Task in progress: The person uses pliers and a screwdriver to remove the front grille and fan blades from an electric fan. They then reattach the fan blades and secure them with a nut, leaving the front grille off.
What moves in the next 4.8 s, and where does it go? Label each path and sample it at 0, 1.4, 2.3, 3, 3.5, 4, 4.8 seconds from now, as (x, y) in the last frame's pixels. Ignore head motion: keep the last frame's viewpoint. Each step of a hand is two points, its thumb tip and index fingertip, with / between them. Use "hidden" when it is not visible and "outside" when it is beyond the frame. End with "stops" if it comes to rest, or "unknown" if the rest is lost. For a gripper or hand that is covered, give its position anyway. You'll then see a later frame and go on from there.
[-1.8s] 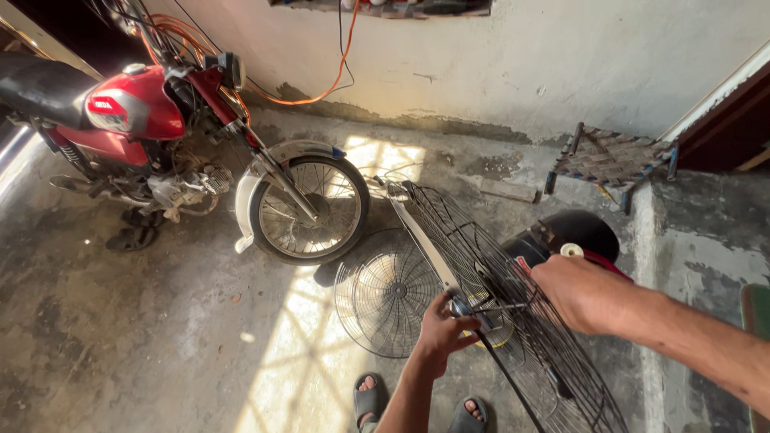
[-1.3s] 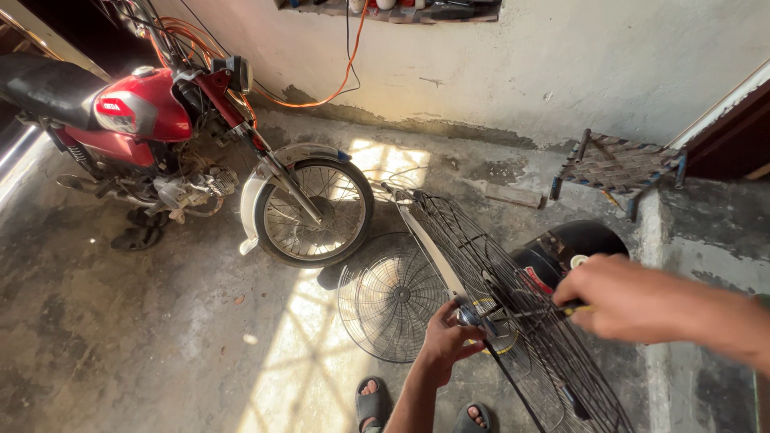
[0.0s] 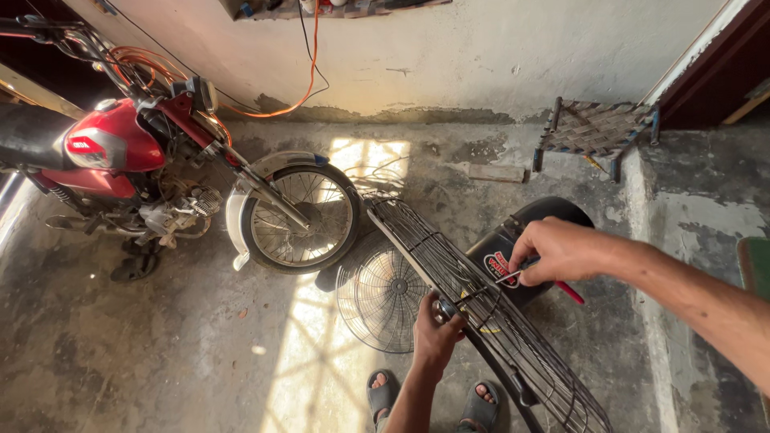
screwdriver with yellow and black handle: (520, 271) (565, 249) (509, 294) (505, 292) (509, 289) (508, 291) (515, 289)
left hand: (460, 318)/(437, 293) (459, 301)/(436, 296) (456, 310)/(434, 294) stops
right hand: (522, 284)/(513, 269) (575, 264)/(569, 252) (519, 300)/(515, 301) (517, 301)/(507, 290) (512, 303)/(507, 292) (509, 304)/(505, 290) (522, 302)/(515, 288)

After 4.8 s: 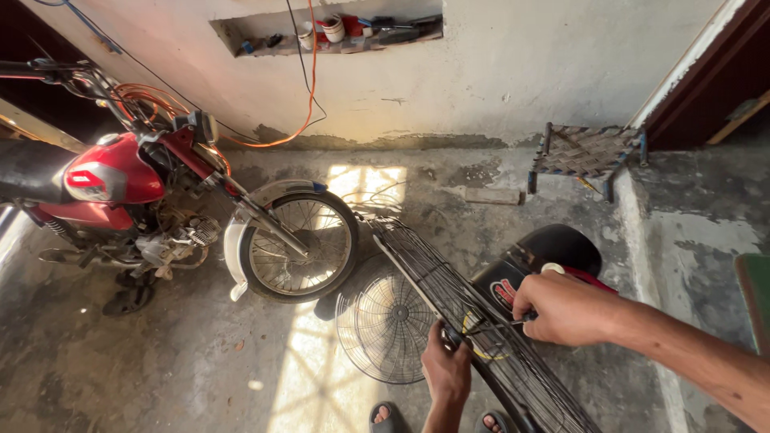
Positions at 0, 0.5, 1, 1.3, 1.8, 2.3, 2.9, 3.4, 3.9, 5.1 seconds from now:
black three-blade fan propeller with chrome hub: (451, 338) (447, 337) (444, 340) (440, 352) (431, 347) (418, 349) (342, 345) (295, 346) (299, 367) (388, 331)
screwdriver with yellow and black handle: (521, 320) (513, 323) (510, 328) (512, 331) (534, 316) (602, 307) (409, 370) (325, 329) (323, 348) (428, 343)
left hand: (462, 344)/(439, 320) (462, 341)/(437, 322) (457, 342)/(430, 323) (455, 350)/(432, 331) (452, 348)/(434, 332) (441, 352)/(424, 329) (364, 346)/(364, 322) (306, 343)/(319, 318) (309, 354)/(319, 344) (384, 358)/(375, 317)
right hand: (529, 333)/(521, 319) (520, 336)/(515, 323) (520, 335)/(510, 326) (519, 338)/(511, 323) (537, 328)/(540, 322) (605, 319)/(605, 304) (402, 346)/(400, 332) (313, 363)/(341, 337) (301, 390)/(323, 363) (416, 346)/(417, 336)

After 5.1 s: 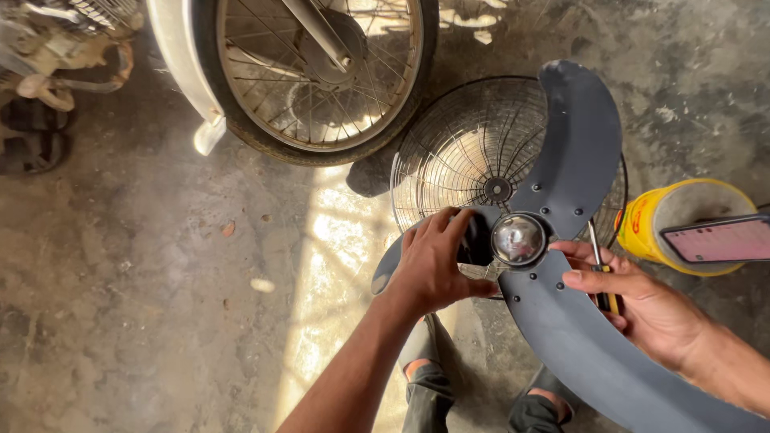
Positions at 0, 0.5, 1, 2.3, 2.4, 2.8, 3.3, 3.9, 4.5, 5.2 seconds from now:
black three-blade fan propeller with chrome hub: (519, 239) (494, 253) (502, 240) (497, 218) stops
screwdriver with yellow and black handle: (600, 271) (569, 263) (563, 238) (542, 222) (542, 221) (546, 221) (543, 232) (542, 254) (502, 251) (560, 250)
left hand: (494, 292)/(467, 205) (464, 266)/(468, 222) (477, 253)/(472, 214) (484, 241)/(471, 204) (485, 241)/(473, 201) (490, 231)/(481, 199) (482, 229)/(464, 208) (490, 236)/(477, 228) (509, 212)/(508, 224) (491, 153)/(494, 170)
right hand: (571, 275)/(556, 252) (542, 271)/(538, 265) (546, 228)/(540, 230) (530, 208)/(523, 207) (530, 208)/(524, 207) (535, 211)/(531, 209) (533, 224)/(526, 222) (534, 237)/(523, 243) (500, 241)/(489, 244) (556, 263)/(557, 264)

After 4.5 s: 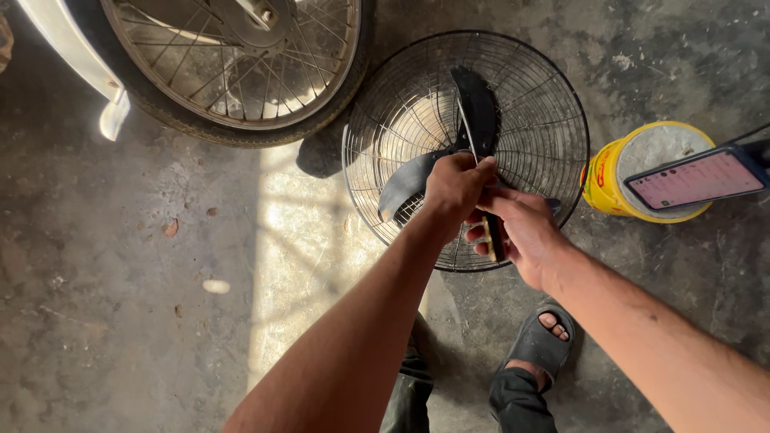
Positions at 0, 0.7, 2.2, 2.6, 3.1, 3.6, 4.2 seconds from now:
screwdriver with yellow and black handle: (486, 207) (575, 150) hidden hidden hidden hidden hidden
left hand: (489, 157)/(489, 176) (453, 17)/(462, 55) unknown
right hand: (482, 192)/(469, 200) (573, 166)/(570, 180) unknown

